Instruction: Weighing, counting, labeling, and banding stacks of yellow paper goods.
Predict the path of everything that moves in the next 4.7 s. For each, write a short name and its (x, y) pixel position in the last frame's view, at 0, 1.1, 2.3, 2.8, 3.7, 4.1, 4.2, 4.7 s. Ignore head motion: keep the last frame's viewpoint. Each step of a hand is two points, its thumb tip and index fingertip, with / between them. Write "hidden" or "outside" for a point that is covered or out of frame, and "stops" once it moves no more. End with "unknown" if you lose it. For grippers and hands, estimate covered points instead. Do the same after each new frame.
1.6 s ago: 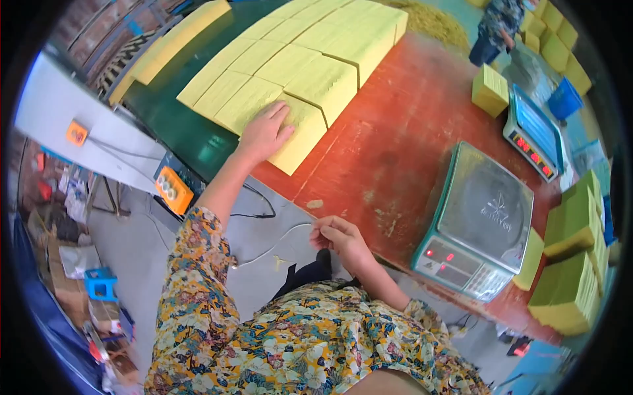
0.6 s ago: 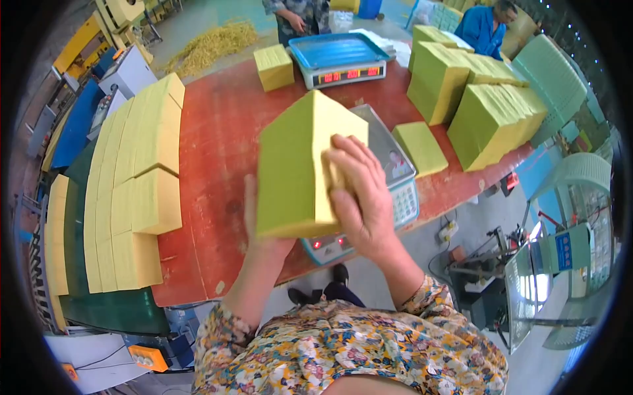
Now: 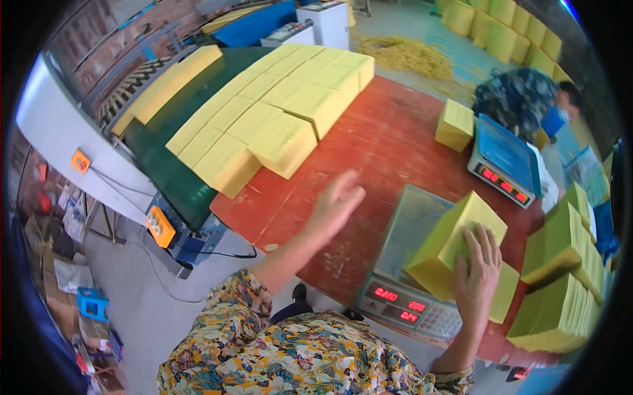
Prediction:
stack of yellow paper: (457, 247) (443, 259) (443, 259) (443, 259) (469, 275) (472, 271) (462, 263) (460, 265)
stack of yellow paper: (284, 144) (294, 241) (500, 202) (484, 208) (510, 226) (516, 220) (507, 217) (510, 227)
left hand: (359, 189)/(352, 177) (243, 249)/(248, 232) (495, 168)/(494, 174) (485, 176)/(476, 178) (475, 215)/(482, 204) (469, 220)/(473, 206) (447, 218)/(451, 209) (273, 223)/(288, 202)
right hand: (466, 261)/(471, 235) (300, 240)/(321, 227) (530, 220)/(510, 214) (508, 223)/(493, 220) (509, 249)/(499, 238) (506, 254)/(498, 242) (514, 259)/(506, 241) (490, 339)/(485, 322)

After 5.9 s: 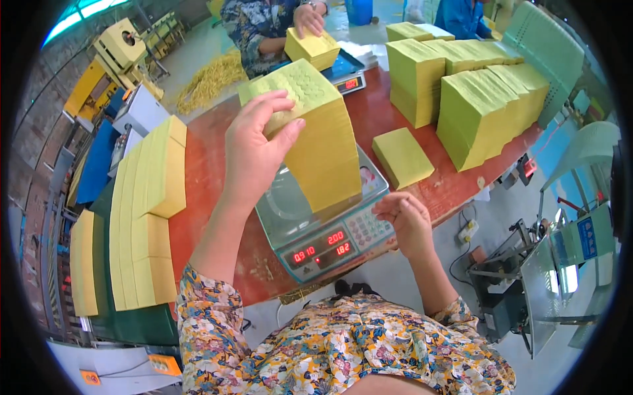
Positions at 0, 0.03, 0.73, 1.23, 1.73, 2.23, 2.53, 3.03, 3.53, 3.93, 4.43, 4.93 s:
stack of yellow paper: (328, 180) (328, 180) (328, 180) (328, 180) (328, 180) (328, 180) (315, 187) (335, 210) (412, 207) (455, 216) (463, 208) (453, 211)
stack of yellow paper: (302, 114) (302, 114) (302, 114) (302, 114) (302, 114) (302, 114) (287, 128) (316, 154) (383, 168) (462, 183) (466, 185) (458, 187)
few yellow paper sheets: (289, 91) (292, 91) (341, 84) (414, 151) (401, 152) (399, 156) hidden hidden hidden hidden hidden hidden
left hand: (293, 126)/(288, 109) (296, 121)/(290, 106) (317, 119)/(321, 118) (423, 225)/(424, 200) (334, 242)/(336, 232) (220, 182)/(235, 175) (241, 104)/(256, 107) (269, 128)/(293, 134) (323, 152)/(341, 153) (451, 187)/(446, 184) (421, 147)/(415, 139) (415, 154)/(417, 136)
right hand: (405, 201)/(390, 199) (400, 204)/(386, 202) (416, 189)/(393, 188) (430, 158)/(420, 144) (413, 154)/(403, 144) (395, 139)/(386, 130) (330, 146)/(325, 136) (369, 222)/(363, 221) (430, 218)/(418, 210) (475, 218)/(463, 217) (476, 218)/(461, 221) (473, 214)/(459, 215)

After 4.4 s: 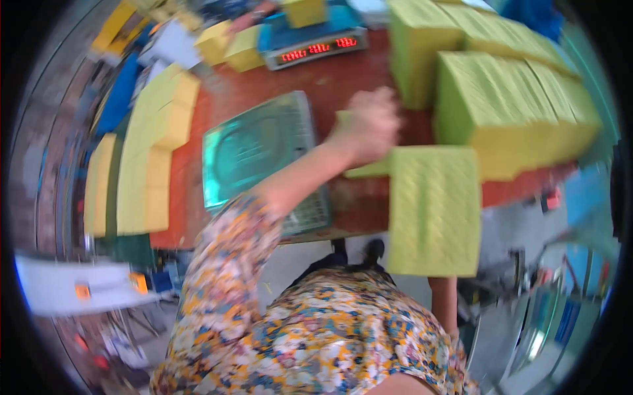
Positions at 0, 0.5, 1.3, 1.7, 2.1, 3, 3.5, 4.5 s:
stack of yellow paper: (433, 225) (423, 223) (419, 199) (421, 179) (425, 162) (411, 161) stops
stack of yellow paper: (435, 207) (427, 203) (428, 141) (426, 114) (429, 106) (404, 115) stops
stack of yellow paper: (169, 127) (169, 127) (169, 127) (169, 127) (169, 127) (169, 127) (169, 127) (203, 136)
stack of yellow paper: hidden hidden hidden hidden (179, 89) (179, 89) (179, 89) (227, 86)
thin pile of yellow paper: (364, 153) (351, 140) (347, 146) stops
left hand: (392, 140)/(389, 128) (380, 148)/(392, 125) (391, 122)/(398, 127) (403, 114)/(409, 118) (415, 102)/(393, 86) (148, 228)/(149, 223) (154, 149)/(153, 144) (194, 125)/(184, 115)
right hand: (439, 247)/(423, 241) (442, 239)/(427, 230) (446, 220)/(431, 212) (433, 199)/(427, 193) (451, 184)/(448, 183) (224, 224)/(217, 225) (164, 132)/(164, 124) (212, 76)/(224, 71)

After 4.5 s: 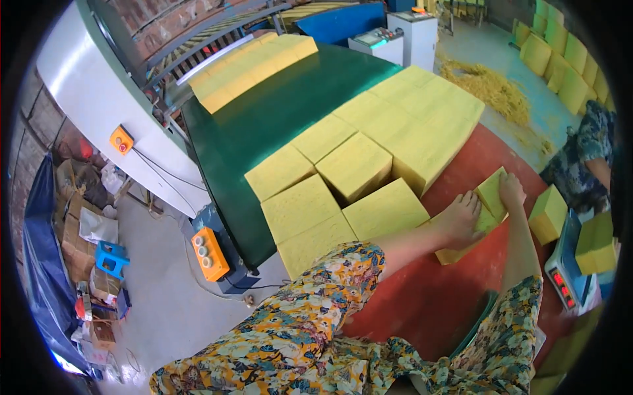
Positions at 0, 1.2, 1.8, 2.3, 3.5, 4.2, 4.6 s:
stack of yellow paper: (463, 235) (451, 257) (411, 309) (388, 333) (522, 326) (516, 348) (514, 349)
stack of yellow paper: (497, 193) (499, 223) (458, 256) (432, 287) (432, 287) (431, 281) (406, 314)
stack of yellow paper: (386, 209) (381, 199) (373, 201) stops
left hand: (480, 231)/(477, 197) (374, 241)/(394, 226) (396, 322)/(407, 292) (377, 334)/(383, 307) (505, 353)/(513, 336) (422, 312)/(443, 276) (367, 320)/(401, 313)
right hand: (502, 173)/(508, 177) (511, 209)/(513, 214) (465, 232)/(475, 232) (409, 366)/(406, 362) (537, 366)/(548, 349) (496, 385)/(521, 369) (417, 314)/(432, 301)

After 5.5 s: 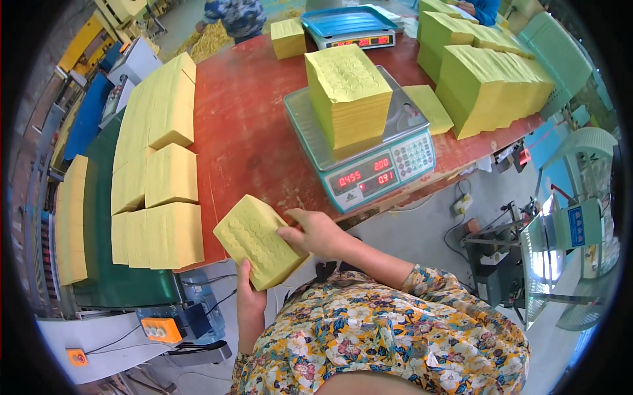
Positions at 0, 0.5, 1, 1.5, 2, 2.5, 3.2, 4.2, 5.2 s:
stack of yellow paper: (348, 97) (348, 97) (348, 97) (348, 97) (351, 127) (352, 121) stops
stack of yellow paper: (259, 242) (274, 165) (340, 52) (340, 54) (331, 56) (340, 59) stops
left hand: (242, 261)/(249, 248) (226, 215)/(227, 188) (324, 24)/(313, 34) (320, 22)/(317, 45) (302, 71)/(311, 67) (292, 74)/(301, 67) (294, 185)/(313, 165) (361, 112)/(355, 94) (331, 34)/(337, 27)
right hand: (280, 233)/(290, 218) (329, 165)/(321, 132) (374, 50)/(362, 58) (372, 54)/(359, 60) (380, 58)/(360, 56) (401, 73)/(382, 66) (464, 178)/(444, 164) (444, 125)/(426, 127) (412, 151)/(400, 152)

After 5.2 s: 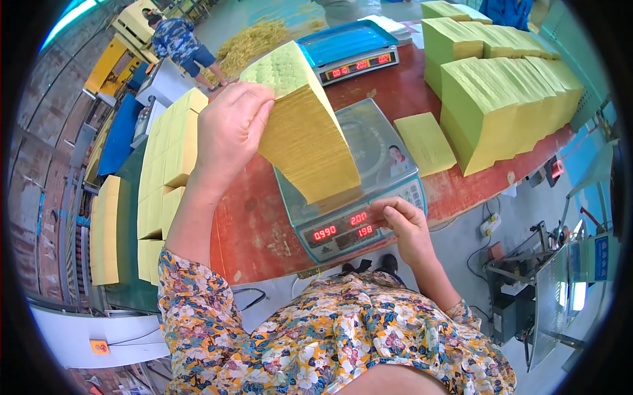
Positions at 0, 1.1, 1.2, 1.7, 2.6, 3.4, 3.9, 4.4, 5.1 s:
stack of yellow paper: (324, 173) (324, 173) (324, 173) (324, 173) (331, 197) (493, 308) (544, 349) (557, 322) (570, 329)
stack of yellow paper: (292, 114) (292, 114) (292, 114) (292, 114) (285, 156) (503, 283) (559, 324) (576, 303) hidden
few yellow paper sheets: (275, 74) (424, 138) (422, 139) (415, 143) hidden hidden hidden hidden hidden
left hand: (264, 104)/(269, 95) (339, 245)/(341, 235) (329, 247)/(332, 238) (265, 240)/(269, 225) (255, 146)/(274, 146) (487, 289)/(506, 268) (565, 322)/(566, 314) (582, 306)/(578, 298) unknown
right hand: (387, 208)/(374, 208) (444, 148)/(443, 129) (446, 149)/(446, 129) (395, 177)/(390, 153) (376, 210)/(369, 204) (497, 317)/(489, 305) (545, 354)/(541, 347) (559, 325)/(556, 319) (547, 353)/(547, 350)

